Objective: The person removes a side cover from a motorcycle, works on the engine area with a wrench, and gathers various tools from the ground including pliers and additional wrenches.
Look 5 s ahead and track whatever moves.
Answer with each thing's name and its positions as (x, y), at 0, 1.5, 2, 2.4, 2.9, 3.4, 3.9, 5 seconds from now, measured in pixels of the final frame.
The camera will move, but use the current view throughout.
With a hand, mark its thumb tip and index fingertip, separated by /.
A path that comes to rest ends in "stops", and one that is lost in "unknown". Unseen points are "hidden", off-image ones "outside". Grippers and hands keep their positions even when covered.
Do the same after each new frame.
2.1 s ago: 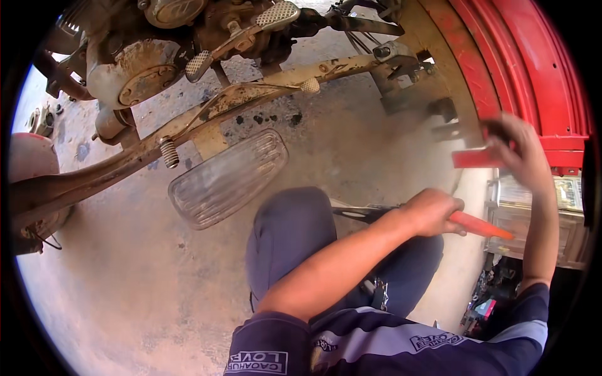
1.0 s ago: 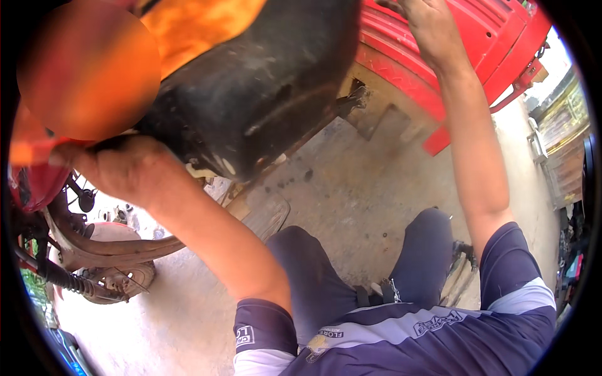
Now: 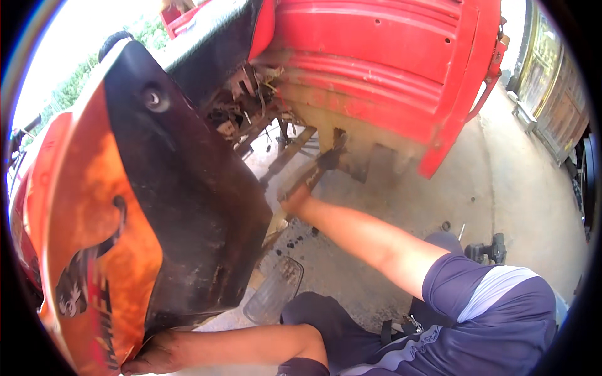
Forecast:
orange and black side cover: (155, 211) (261, 137) (259, 135) (254, 150) (233, 151) (246, 148) (248, 158) (241, 164)
left hand: (120, 349)/(107, 335) (204, 188)/(187, 179) (206, 181)/(202, 183) (212, 180)/(200, 182) (250, 194)/(229, 199) (242, 186)/(235, 193) (233, 191)/(173, 208) (281, 204)/(254, 209)
right hand: (276, 194)/(277, 185) (328, 229)/(326, 232) (328, 205)/(326, 214) (305, 179)/(305, 194) (300, 181)/(300, 195) (309, 176)/(315, 191) (306, 173)/(312, 193) (298, 174)/(302, 185)

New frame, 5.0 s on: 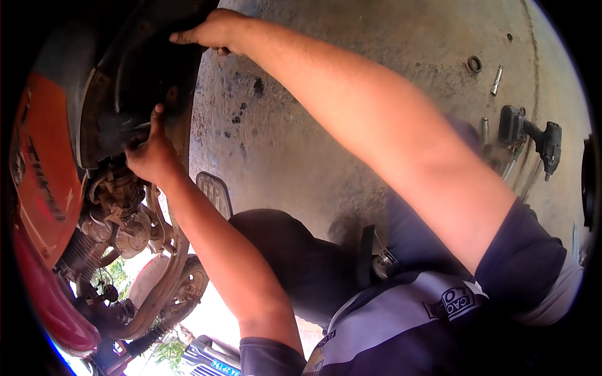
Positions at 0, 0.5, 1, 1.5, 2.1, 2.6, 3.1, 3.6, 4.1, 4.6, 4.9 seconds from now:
orange and black side cover: (80, 118) (77, 123) (67, 117) (70, 119) (65, 115) (56, 123) (67, 120) (111, 108) (123, 92) (109, 94) (71, 105)
left hand: (159, 104)/(140, 130) (147, 115)/(136, 141) (149, 120)/(137, 144) (149, 116)/(142, 141) (142, 118)/(136, 141) (135, 124)/(128, 148) (137, 118)/(126, 143) (144, 117)/(136, 139) (143, 119)/(138, 140) (144, 116)/(139, 138) (143, 112)/(136, 135)
right hand: (168, 43)/(197, 44) (173, 57)/(191, 42) (179, 60)/(194, 46) (185, 45)/(196, 42) (179, 43)/(192, 33) (168, 55)/(194, 41) (205, 59)/(214, 57) (422, 11)/(408, 7) (485, 82)/(486, 74) (468, 71)/(467, 68) (444, 51)/(444, 50)

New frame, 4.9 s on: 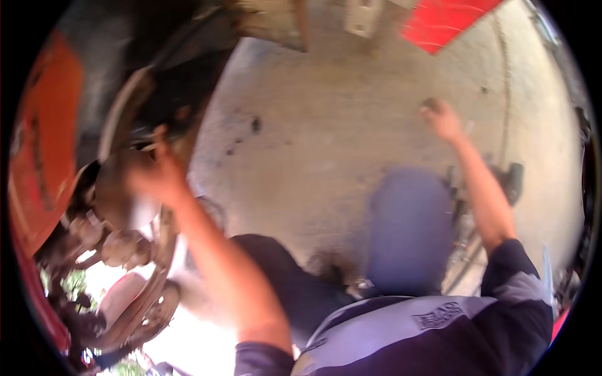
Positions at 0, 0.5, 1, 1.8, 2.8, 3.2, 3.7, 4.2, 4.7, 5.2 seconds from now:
orange and black side cover: (85, 94) (96, 89) (114, 94) (108, 107) (108, 107) (108, 107) (114, 90) (77, 113) (81, 108) (82, 103)
small rusty bolt: hidden (248, 112) (259, 92) (284, 82) (276, 88) (269, 90) (242, 116) (200, 101) (204, 108) (203, 110)
left hand: (157, 127)/(145, 146) (167, 120)/(168, 131) (163, 121)/(168, 134) (258, 93)/(253, 92) (274, 99)/(269, 83) (235, 105)/(235, 93) (156, 131)/(158, 142) (131, 144)/(124, 148) (159, 129)/(146, 137) (153, 132)/(144, 139)
right hand: (424, 108)/(424, 107) (253, 110)/(258, 114) (257, 89)/(252, 102) (280, 80)/(280, 79) (276, 78)/(272, 83) (264, 82)/(267, 82) (240, 113)/(240, 114) (199, 101)/(203, 102) (201, 110)/(206, 111) (200, 113)/(206, 112)

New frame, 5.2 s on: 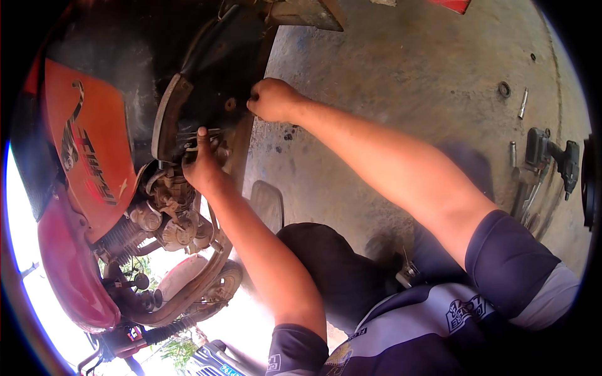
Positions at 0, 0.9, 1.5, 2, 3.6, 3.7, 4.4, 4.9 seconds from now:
orange and black side cover: (127, 113) (125, 119) (124, 120) (117, 111) (126, 121) (127, 124) (135, 112) (133, 130)
small rusty bolt: (250, 102) (245, 101) (256, 103) (238, 105) (235, 109) (233, 110) hidden hidden
left hand: (202, 128)/(195, 135) (204, 122)/(195, 132) (203, 124)/(193, 135) (181, 145)/(185, 141) (217, 123)/(194, 148) (217, 123)/(195, 149) (220, 123)/(198, 149) (218, 124)/(202, 148)
right hand: (247, 105)/(254, 103) (250, 94)/(244, 97) (257, 93)/(255, 102) (238, 105)/(244, 100) (244, 112)/(242, 111) (241, 111)/(239, 110) (230, 115)/(244, 106) (229, 117)/(240, 108)

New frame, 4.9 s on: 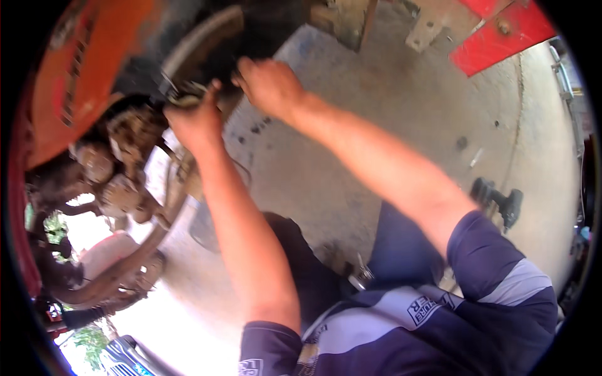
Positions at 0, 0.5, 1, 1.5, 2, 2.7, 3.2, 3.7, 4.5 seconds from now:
orange and black side cover: (132, 47) (134, 70) (134, 70) (134, 70) (134, 70) (161, 11) (167, 18) (170, 28) (177, 22)
left hand: (219, 82)/(185, 101) (367, 152)/(364, 151) (410, 164)/(409, 158) (407, 157)/(407, 156) (155, 171)/(148, 155) (74, 145)/(75, 142) (69, 142)/(70, 131) (67, 146)/(70, 135) (67, 148)/(69, 138)
right hand: (236, 78)/(250, 75) (232, 71)/(240, 63) (242, 80)/(252, 75) (253, 72)/(264, 68) (274, 68)/(279, 62) (268, 74)/(273, 70) (260, 77)/(269, 70) (256, 79)/(265, 78) (286, 82)/(278, 76)

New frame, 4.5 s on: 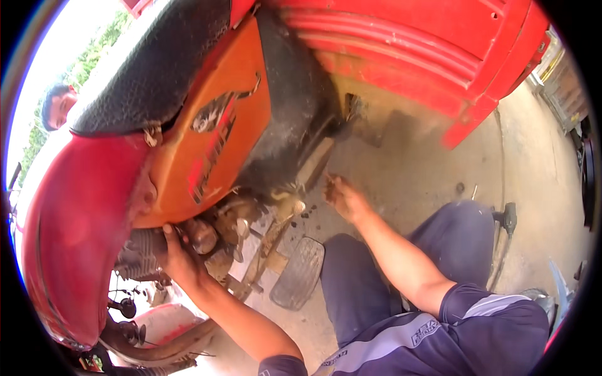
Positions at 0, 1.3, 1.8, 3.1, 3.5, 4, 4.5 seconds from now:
orange and black side cover: (254, 136) (247, 147) (229, 154) (188, 135) (191, 123) (187, 120) (171, 125)
small rusty bolt: hidden hidden hidden (299, 194) (306, 187) (306, 182) (300, 189)
left hand: (166, 225)/(161, 216) (184, 231)/(175, 222) (148, 217)/(147, 213) (99, 233)/(96, 227) (107, 225)/(108, 226) (97, 225)/(99, 222) (92, 235)/(92, 227)
right hand: (335, 181)/(327, 177) (224, 148)/(203, 138) (263, 123)/(252, 104) (304, 195)/(299, 192) (311, 189)/(306, 185) (315, 183)/(308, 180) (305, 191)/(300, 189)

